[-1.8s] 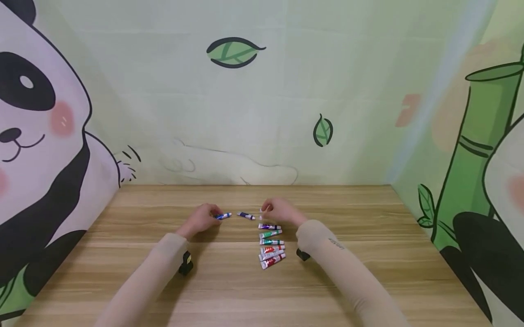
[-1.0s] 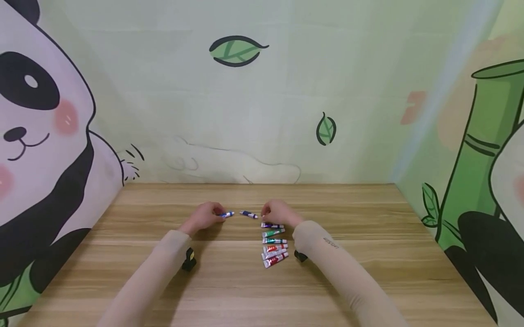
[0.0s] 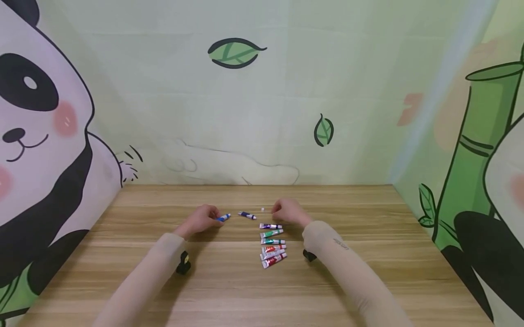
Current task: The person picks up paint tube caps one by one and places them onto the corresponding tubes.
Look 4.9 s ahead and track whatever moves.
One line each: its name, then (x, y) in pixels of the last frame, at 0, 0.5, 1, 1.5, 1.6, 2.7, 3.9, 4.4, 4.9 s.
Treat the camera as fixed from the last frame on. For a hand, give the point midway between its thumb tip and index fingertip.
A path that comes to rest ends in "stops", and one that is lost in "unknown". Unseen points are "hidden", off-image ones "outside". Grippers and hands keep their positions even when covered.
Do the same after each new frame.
bright blue paint tube: (223, 218) (219, 207) (209, 192) (205, 183) (206, 183) (235, 203) (261, 216) stops
small white tube cap: (276, 205) (283, 200) (295, 184) (304, 179) (308, 179) (297, 203) (281, 215) stops
left hand: (222, 217) (219, 208) (212, 193) (208, 185) (209, 185) (235, 204) (259, 215) stops
right hand: (269, 211) (279, 197) (289, 182) (298, 178) (300, 178) (291, 201) (276, 212) stops

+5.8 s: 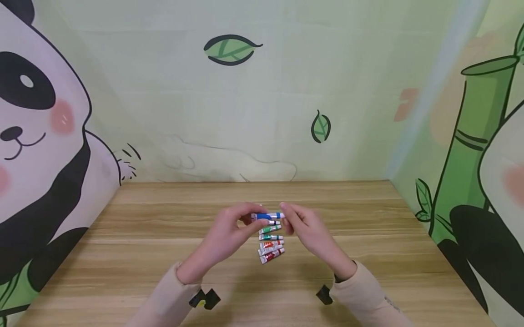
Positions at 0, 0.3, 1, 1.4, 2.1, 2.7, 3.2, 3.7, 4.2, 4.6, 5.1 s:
bright blue paint tube: (266, 216) (266, 217) (264, 216) (265, 218) (264, 219) (267, 211) (267, 198) (267, 200) (266, 204) (267, 209) (266, 213)
left hand: (265, 215) (265, 214) (265, 214) (265, 216) (262, 215) (265, 210) (263, 195) (259, 197) (258, 201) (258, 205) (258, 208)
right hand: (279, 212) (279, 212) (276, 214) (277, 216) (275, 216) (278, 209) (277, 198) (273, 198) (273, 201) (273, 205) (272, 209)

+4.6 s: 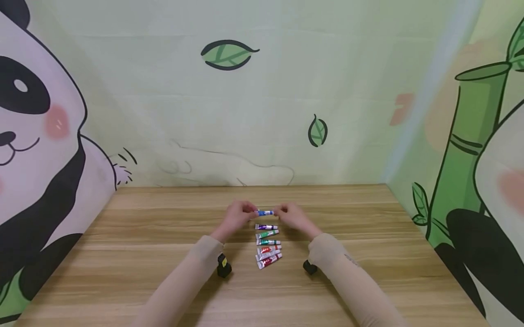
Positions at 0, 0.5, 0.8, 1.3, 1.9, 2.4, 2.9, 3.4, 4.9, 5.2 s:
left hand: (256, 209) (255, 212) (254, 213) (256, 214) (256, 215) (256, 214) (245, 215) (230, 212) (240, 213) (240, 213)
right hand: (271, 208) (270, 213) (269, 214) (270, 214) (271, 215) (271, 214) (272, 212) (278, 207) (263, 198) (257, 200)

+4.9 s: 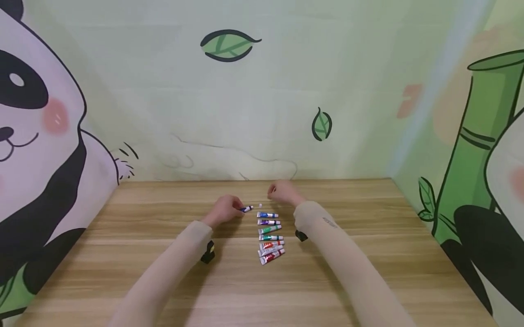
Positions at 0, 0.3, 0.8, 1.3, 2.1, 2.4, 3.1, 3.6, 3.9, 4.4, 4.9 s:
dark navy paint tube: (246, 209) (246, 209) (245, 209) (246, 209) (247, 209) (247, 209) (242, 211) (238, 215) (234, 219) (228, 225) (227, 227)
left hand: (242, 208) (242, 208) (242, 208) (242, 208) (242, 208) (242, 208) (239, 210) (235, 214) (232, 217) (227, 223) (225, 225)
right hand: (266, 193) (259, 196) (255, 200) (255, 203) (255, 204) (259, 203) (282, 201) (296, 205) (304, 210) (305, 219) (306, 221)

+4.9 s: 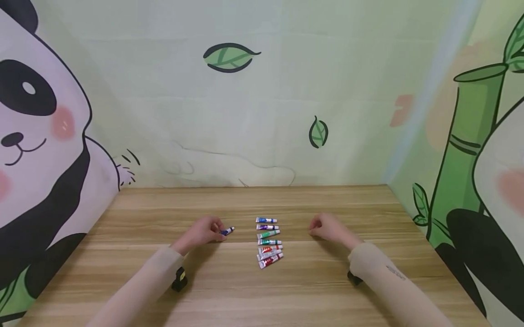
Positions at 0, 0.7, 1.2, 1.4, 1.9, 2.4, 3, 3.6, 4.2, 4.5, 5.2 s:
dark navy paint tube: (227, 232) (222, 222) (215, 208) (212, 202) (206, 190) (201, 183) (213, 180) (224, 177) (234, 180) (240, 182) (253, 189)
small white tube cap: hidden hidden hidden hidden (329, 196) (334, 187) (326, 185) (315, 184) (303, 185) (299, 186) (291, 189)
left hand: (225, 229) (220, 219) (215, 206) (213, 201) (206, 189) (203, 184) (214, 181) (224, 179) (233, 181) (238, 183) (250, 190)
right hand: (304, 226) (309, 221) (313, 210) (314, 205) (322, 192) (326, 185) (319, 182) (307, 181) (298, 183) (294, 184) (287, 187)

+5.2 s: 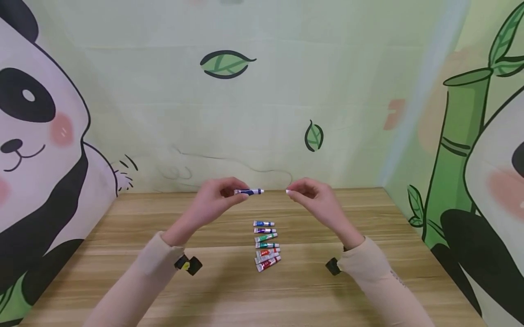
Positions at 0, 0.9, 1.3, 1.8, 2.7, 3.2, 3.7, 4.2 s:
dark navy paint tube: (250, 192) (258, 195) (258, 195) (258, 197) (259, 199) stops
small white tube cap: (287, 192) (280, 193) (276, 195) (274, 196) (275, 198) stops
left hand: (246, 193) (255, 196) (254, 196) (255, 197) stops
right hand: (283, 189) (276, 192) (273, 193) (271, 195) (272, 195) (274, 196) (276, 197) (277, 192)

